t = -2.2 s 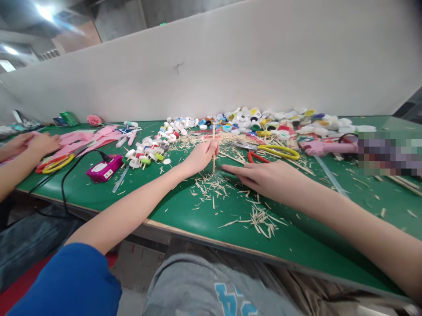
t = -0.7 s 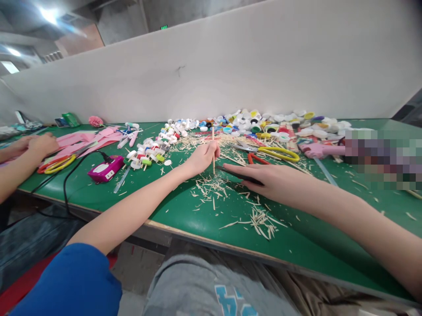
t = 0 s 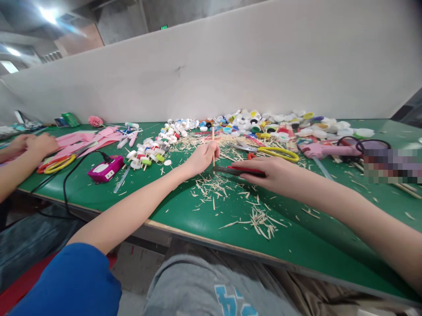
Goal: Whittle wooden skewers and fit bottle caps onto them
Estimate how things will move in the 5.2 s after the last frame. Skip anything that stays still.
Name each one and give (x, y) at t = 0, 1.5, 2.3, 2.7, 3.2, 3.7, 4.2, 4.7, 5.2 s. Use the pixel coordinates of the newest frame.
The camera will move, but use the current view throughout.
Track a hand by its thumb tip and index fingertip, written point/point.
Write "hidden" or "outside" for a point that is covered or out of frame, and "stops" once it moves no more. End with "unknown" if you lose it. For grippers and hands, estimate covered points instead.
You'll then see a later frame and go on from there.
right hand: (242, 176)/(230, 169) (242, 168)/(261, 174) (240, 172)/(257, 181) (242, 169)/(258, 176) (243, 167)/(258, 172) (242, 171)/(254, 172) (237, 170)/(251, 172) (240, 173)/(254, 178) (240, 170)/(253, 169)

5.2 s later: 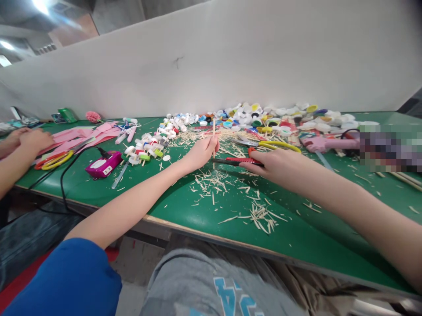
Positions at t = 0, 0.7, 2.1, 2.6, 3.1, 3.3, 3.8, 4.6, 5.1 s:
right hand: (240, 165)/(253, 164) (240, 166)/(254, 171) (238, 165)/(250, 170) (243, 167)/(258, 174) (242, 164)/(255, 165) (242, 164)/(253, 163) (238, 165)/(251, 169) (244, 164)/(256, 168) (239, 166)/(252, 169)

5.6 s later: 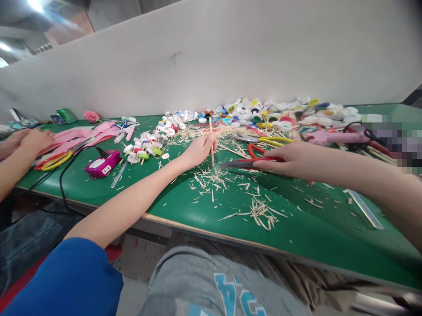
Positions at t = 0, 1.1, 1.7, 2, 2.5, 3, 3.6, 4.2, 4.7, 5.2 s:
wooden skewer: (212, 141) (212, 141) (213, 141) (213, 142) (227, 139) (244, 126) (271, 120) (265, 122) (262, 124) (262, 125)
red utility knife: hidden (238, 164) (245, 168) (249, 170) stops
left hand: (215, 131)/(214, 150) (216, 132)/(214, 151) (216, 131)/(215, 150) (217, 131)/(216, 150) (227, 126)/(238, 139) (219, 116)/(222, 130) (215, 118)/(218, 121) (215, 124)/(217, 124) (219, 122)/(215, 124) (224, 100)/(223, 110)

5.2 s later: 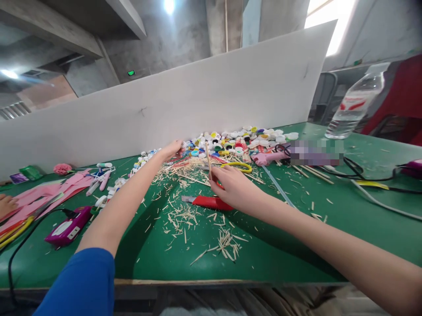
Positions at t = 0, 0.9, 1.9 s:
wooden skewer: (209, 162) (203, 184) (206, 186)
small white bottle cap: (181, 147) (187, 189) (196, 196)
left hand: (184, 140)/(186, 148) (188, 197)/(194, 189) (201, 203)/(204, 195)
right hand: (212, 180)/(214, 184) (213, 188)/(228, 194) (239, 193)/(241, 196)

